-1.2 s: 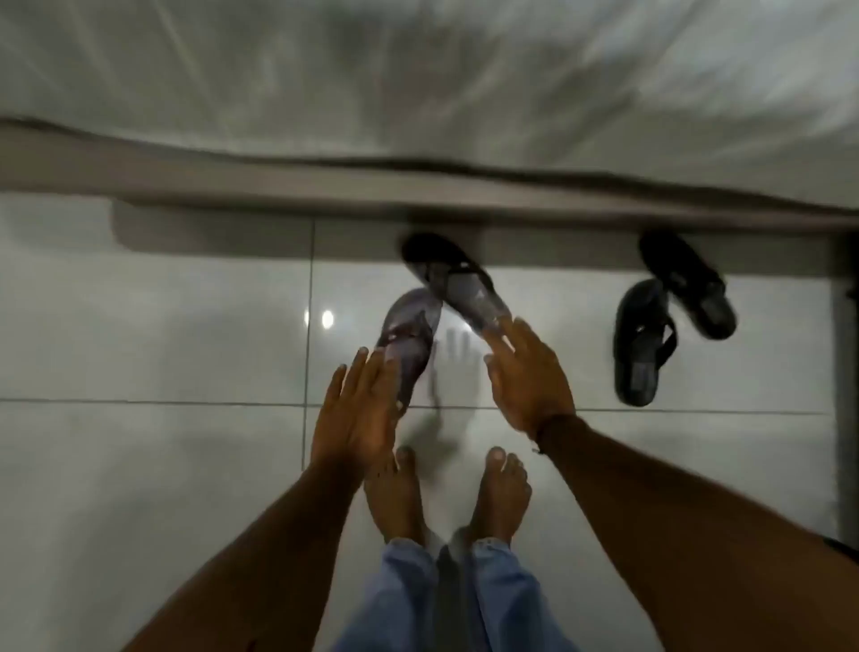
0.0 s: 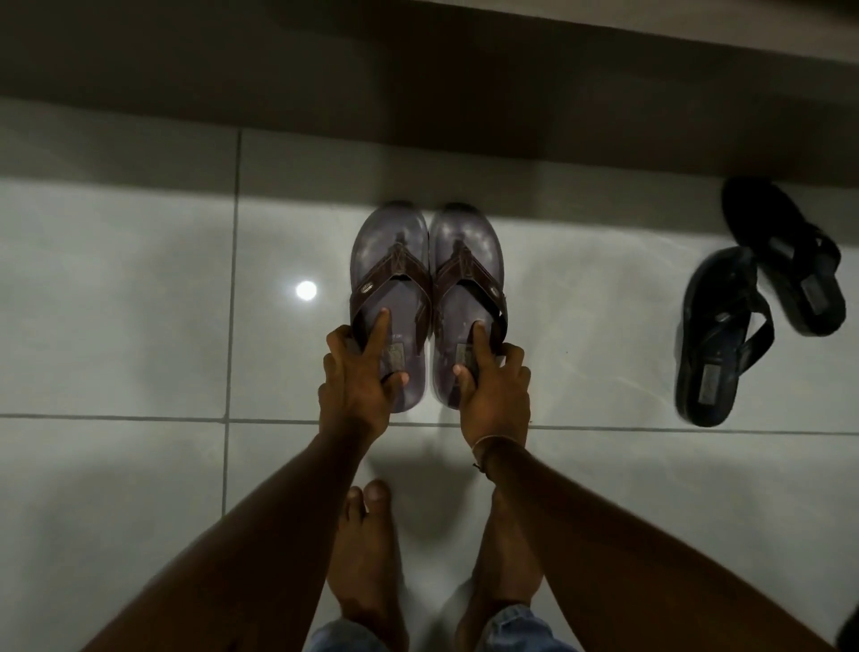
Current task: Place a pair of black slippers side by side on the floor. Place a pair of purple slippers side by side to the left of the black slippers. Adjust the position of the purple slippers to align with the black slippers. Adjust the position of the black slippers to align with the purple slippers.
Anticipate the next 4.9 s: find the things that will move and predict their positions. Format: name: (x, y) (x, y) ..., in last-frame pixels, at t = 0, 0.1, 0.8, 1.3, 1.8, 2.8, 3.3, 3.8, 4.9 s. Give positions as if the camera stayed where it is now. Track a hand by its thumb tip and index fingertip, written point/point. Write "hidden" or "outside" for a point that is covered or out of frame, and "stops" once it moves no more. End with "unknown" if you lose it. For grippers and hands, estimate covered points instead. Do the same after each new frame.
purple left-foot slipper with brown straps: (389, 305) (389, 306) (397, 323) (397, 323) (397, 323) (390, 307) (379, 320) (379, 331) (379, 331)
purple right-foot slipper with brown straps: (467, 305) (467, 306) (471, 307) (471, 307) (471, 307) (467, 305) (454, 318) stops
black left-foot slipper: (717, 336) (717, 336) (717, 336) (741, 314) (770, 311) (739, 318) (739, 318) (739, 318) (781, 318)
black right-foot slipper: (787, 255) (787, 255) (805, 253) (803, 300) (831, 315) (801, 321) (801, 321) (801, 321) (840, 319)
left hand: (412, 374)/(380, 311) (411, 375)/(382, 313) (747, 417)/(724, 359) (754, 385)/(745, 310) (777, 379)/(763, 313) (392, 384)/(368, 314) (379, 397)/(354, 328) (377, 410)/(338, 342) (732, 389)/(731, 326)
right hand: (460, 366)/(484, 321) (460, 366)/(483, 322) outside/(856, 296) (808, 357)/(820, 323) (825, 378)/(842, 342) (468, 364)/(478, 321) (457, 374)/(466, 332) (472, 385)/(493, 340) (803, 376)/(816, 337)

